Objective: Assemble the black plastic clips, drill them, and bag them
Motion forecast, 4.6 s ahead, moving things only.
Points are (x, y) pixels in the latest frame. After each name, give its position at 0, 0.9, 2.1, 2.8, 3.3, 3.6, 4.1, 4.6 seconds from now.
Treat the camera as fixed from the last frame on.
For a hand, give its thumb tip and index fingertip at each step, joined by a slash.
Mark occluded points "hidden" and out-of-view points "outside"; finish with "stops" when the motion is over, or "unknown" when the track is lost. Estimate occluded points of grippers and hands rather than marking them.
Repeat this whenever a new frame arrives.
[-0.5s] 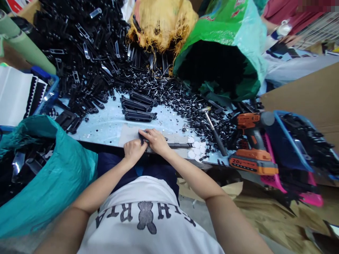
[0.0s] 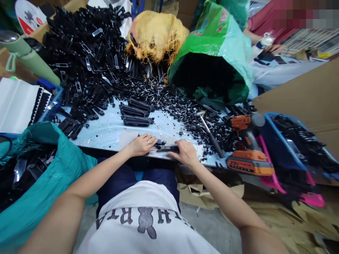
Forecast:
black hinged plastic clip: (157, 142) (166, 176) hidden hidden hidden hidden hidden hidden
black plastic strip: (168, 149) (174, 177) hidden hidden hidden hidden hidden hidden
long black plastic clip body: hidden hidden (162, 76) (161, 141) (157, 140) (154, 137) (154, 144) (159, 146)
short black plastic link: hidden hidden hidden hidden (149, 136) (149, 135) (147, 145) hidden
left hand: (153, 149)/(157, 143) (155, 185)/(166, 160) (121, 91)/(120, 87) (140, 138)/(142, 132) (148, 139)/(151, 130) (149, 138)/(150, 129) (145, 142)/(139, 131) (154, 145)/(159, 140)
right hand: (169, 152)/(175, 143) (144, 153)/(137, 148) (161, 76)/(166, 69) (166, 147)/(164, 138) (155, 138)/(151, 127) (153, 142)/(152, 128) (160, 127)/(159, 117) (200, 103)/(202, 97)

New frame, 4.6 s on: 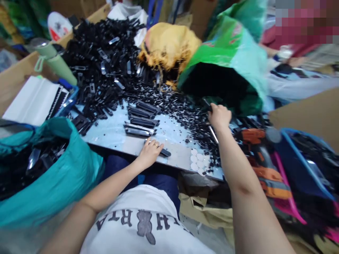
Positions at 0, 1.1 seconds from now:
black plastic strip: (208, 104) (178, 141)
left hand: (158, 150)/(164, 145) (114, 126)/(109, 120)
right hand: (209, 112)/(211, 106) (180, 147)/(186, 141)

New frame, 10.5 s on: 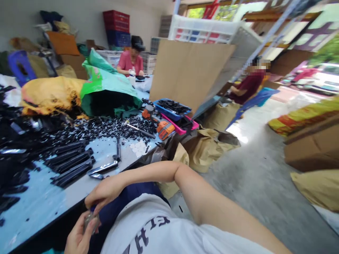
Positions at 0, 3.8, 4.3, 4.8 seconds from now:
right hand: (92, 217)/(98, 208) (87, 190)/(80, 189) (86, 190)/(82, 189) (88, 195)/(84, 193)

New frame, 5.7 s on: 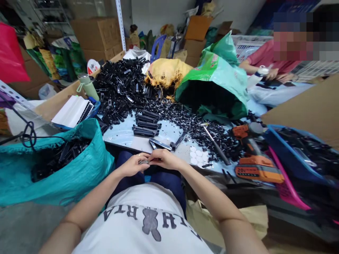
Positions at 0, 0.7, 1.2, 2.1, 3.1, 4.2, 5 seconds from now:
small clear container: (143, 162) (153, 153) (154, 150) (155, 150) (158, 146) (162, 140) hidden
left hand: (150, 165)/(152, 165) (158, 155)/(157, 158) (159, 151)/(159, 155) (161, 149)/(161, 152) (164, 148)/(163, 151) (163, 144)/(165, 142) (100, 96)/(100, 97)
right hand: (150, 163)/(148, 162) (160, 154)/(157, 152) (161, 151)/(158, 149) (164, 148)/(160, 147) (164, 146)/(165, 148) (164, 136)/(168, 145) (181, 135)/(184, 143)

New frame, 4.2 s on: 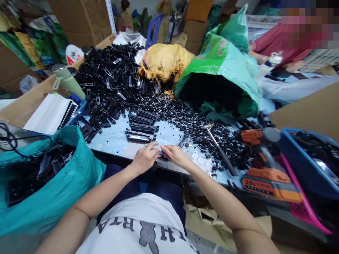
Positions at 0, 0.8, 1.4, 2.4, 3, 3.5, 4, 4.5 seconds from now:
long black plastic clip body: (155, 151) (155, 151) (162, 152) (151, 154) (164, 153) stops
black plastic strip: (183, 141) (183, 141) (178, 148) (173, 156) (178, 159) (185, 160) stops
left hand: (159, 156)/(161, 153) (81, 95)/(81, 96) (163, 140)/(162, 139) (167, 165)/(165, 153) (185, 150)/(186, 146) (162, 138)/(159, 141) (153, 147)/(150, 148) (153, 147)/(153, 146)
right hand: (160, 148)/(166, 158) (180, 144)/(183, 153) (178, 148)/(175, 144) (169, 164)/(172, 162) (178, 166)/(180, 162) (201, 150)/(199, 149) (184, 151)/(184, 151) (178, 156)/(176, 157)

